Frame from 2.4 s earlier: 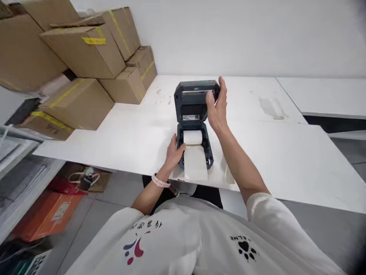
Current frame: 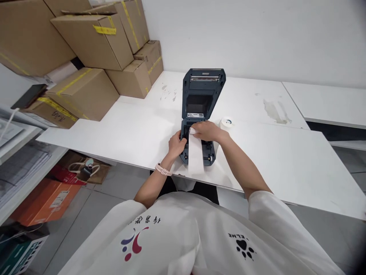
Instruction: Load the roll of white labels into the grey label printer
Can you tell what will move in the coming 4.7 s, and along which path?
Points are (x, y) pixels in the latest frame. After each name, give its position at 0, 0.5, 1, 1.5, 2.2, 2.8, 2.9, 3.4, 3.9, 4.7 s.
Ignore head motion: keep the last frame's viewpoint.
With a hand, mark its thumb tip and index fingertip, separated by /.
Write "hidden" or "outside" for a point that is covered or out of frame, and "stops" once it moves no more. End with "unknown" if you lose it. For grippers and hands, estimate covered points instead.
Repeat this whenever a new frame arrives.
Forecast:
grey label printer: (198, 118) (198, 118) (198, 118) (198, 118) (198, 139) (198, 138) (198, 138) (198, 138) (199, 138) (197, 117)
small, narrow label roll: (194, 132) (195, 135) (195, 137) (233, 142) stops
left hand: (183, 140)/(187, 133) (183, 139)/(187, 131) (189, 137)/(185, 127) (200, 157)/(184, 136) (186, 144)/(179, 137) (187, 152)/(180, 144) (184, 158)/(182, 162) (197, 168)/(194, 178) (178, 150)/(180, 139) (190, 137)/(182, 123)
right hand: (196, 133)/(192, 131) (194, 152)/(189, 148) (198, 161)/(188, 155) (230, 101)/(234, 85) (206, 145)/(213, 130) (207, 147)/(211, 136) (207, 147)/(211, 137) (199, 143)/(215, 126) (216, 143)/(217, 132) (202, 121)/(196, 121)

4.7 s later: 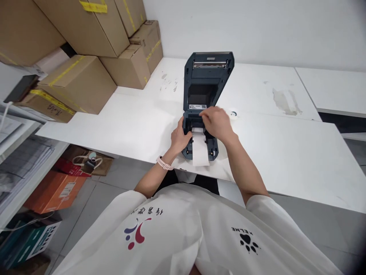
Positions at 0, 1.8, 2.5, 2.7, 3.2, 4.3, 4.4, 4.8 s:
grey label printer: (201, 112) (201, 112) (201, 112) (201, 112) (201, 112) (200, 132) stops
large white label roll: (233, 115) (209, 114) (198, 128) stops
left hand: (192, 131)/(184, 116) (186, 131)/(183, 117) (186, 129)/(183, 119) (187, 128)/(183, 119) (190, 131)/(182, 122) (191, 142)/(186, 133) (191, 143)/(186, 134) (186, 150)/(179, 144)
right hand: (205, 114)/(199, 114) (208, 126)/(204, 110) (193, 154)/(187, 145) (194, 156)/(187, 148) (194, 161)/(189, 148) (210, 144)/(214, 132) stops

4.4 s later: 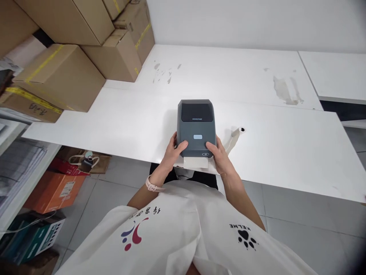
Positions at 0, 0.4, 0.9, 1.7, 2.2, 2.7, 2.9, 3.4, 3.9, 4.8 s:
grey label printer: (196, 128) (196, 129) (196, 129) (196, 129) (198, 123) (196, 105) stops
large white label roll: (193, 124) (193, 124) (193, 124) (193, 124) (193, 124) (193, 124) (191, 123) (228, 111) (233, 108) (232, 109)
small, narrow label roll: (240, 131) (240, 131) (240, 131) (240, 131) (240, 131) (240, 131) (240, 131) (240, 131) (240, 131) (191, 125)
left hand: (186, 140)/(181, 130) (181, 148)/(174, 141) (196, 167)/(192, 174) (179, 148)/(175, 133) (172, 129)/(175, 117) (181, 129)/(178, 123) stops
right hand: (206, 142)/(210, 129) (206, 142)/(210, 129) (206, 142)/(210, 129) (209, 144)/(217, 127) (229, 122)/(225, 104) (200, 106)/(203, 90) (189, 132)/(184, 111) (222, 125)/(221, 89) (229, 117)/(237, 95) (193, 124)/(187, 119)

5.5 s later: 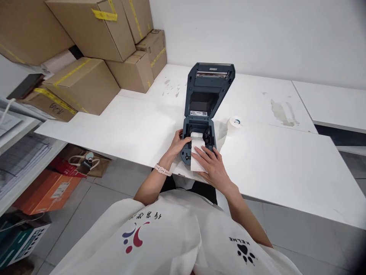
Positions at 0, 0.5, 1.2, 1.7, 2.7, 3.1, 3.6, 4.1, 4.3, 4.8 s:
grey label printer: (201, 117) (201, 117) (202, 137) (200, 139) (200, 139) (200, 139) (203, 135) (202, 117) stops
left hand: (191, 137)/(186, 130) (193, 137)/(185, 129) (176, 144)/(176, 137) (191, 147)/(184, 138) (200, 169)/(196, 180) (175, 156)/(178, 161) (180, 137)/(183, 125) (194, 138)/(185, 120) (192, 138)/(184, 120) (188, 138)/(184, 121)
right hand: (194, 170)/(190, 153) (201, 176)/(196, 157) (226, 132)/(218, 118) (213, 151)/(219, 139) (210, 149)/(217, 138) (203, 144)/(218, 131) (228, 137)/(229, 121) (220, 92)/(233, 74) (211, 114)/(205, 106) (200, 143)/(193, 140)

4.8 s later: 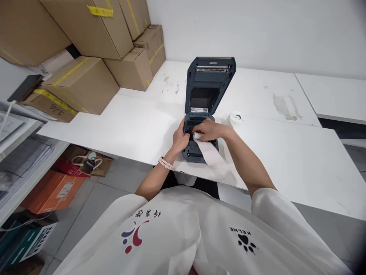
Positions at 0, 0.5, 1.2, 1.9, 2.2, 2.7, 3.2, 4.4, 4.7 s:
grey label printer: (202, 114) (202, 114) (202, 114) (202, 114) (202, 114) (202, 114) (202, 114) (201, 136) (201, 135)
large white label roll: (236, 120) (236, 120) (236, 116) (197, 127) (199, 129) stops
small, narrow label roll: (198, 136) (259, 137) (245, 134) stops
left hand: (189, 135)/(184, 118) (189, 135)/(184, 118) (188, 136)/(184, 118) (188, 135)/(184, 118) (188, 136)/(185, 118) (189, 135)/(185, 118) (192, 140)/(182, 129) (195, 144)/(189, 135) (196, 145)/(191, 136)
right hand: (201, 139)/(194, 137) (255, 142)/(255, 137) (230, 123)/(231, 112) (196, 137)/(191, 126) (194, 146)/(191, 133) (186, 162)/(188, 146) (203, 148)/(199, 133) (211, 145)/(211, 135) (210, 146)/(211, 133)

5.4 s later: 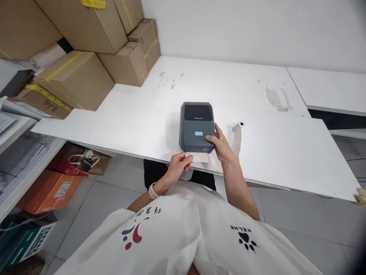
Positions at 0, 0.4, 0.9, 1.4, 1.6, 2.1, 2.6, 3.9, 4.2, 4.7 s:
grey label printer: (197, 128) (197, 128) (197, 128) (200, 122) (199, 112) (199, 105) stops
large white label roll: (195, 121) (195, 121) (195, 121) (195, 121) (195, 121) (195, 121) (197, 121) (233, 107) stops
small, narrow label roll: (239, 125) (239, 125) (239, 125) (239, 125) (239, 125) hidden hidden (247, 125) (207, 119) (194, 125)
left hand: (195, 156)/(189, 166) (177, 148)/(179, 154) (181, 142)/(179, 129) (178, 127)/(176, 110) (183, 119)/(177, 106) (183, 128)/(181, 119) (182, 128)/(182, 120) (183, 129)/(185, 120) (184, 128)/(184, 119) (186, 127)/(184, 119)
right hand: (205, 135)/(212, 121) (199, 132)/(215, 112) (220, 135)/(216, 124) (228, 121)/(224, 107) (232, 88)/(233, 71) (214, 89)/(215, 71) (202, 130)/(189, 109) (245, 130)/(241, 128) (210, 125)/(204, 120) (198, 134)/(193, 131)

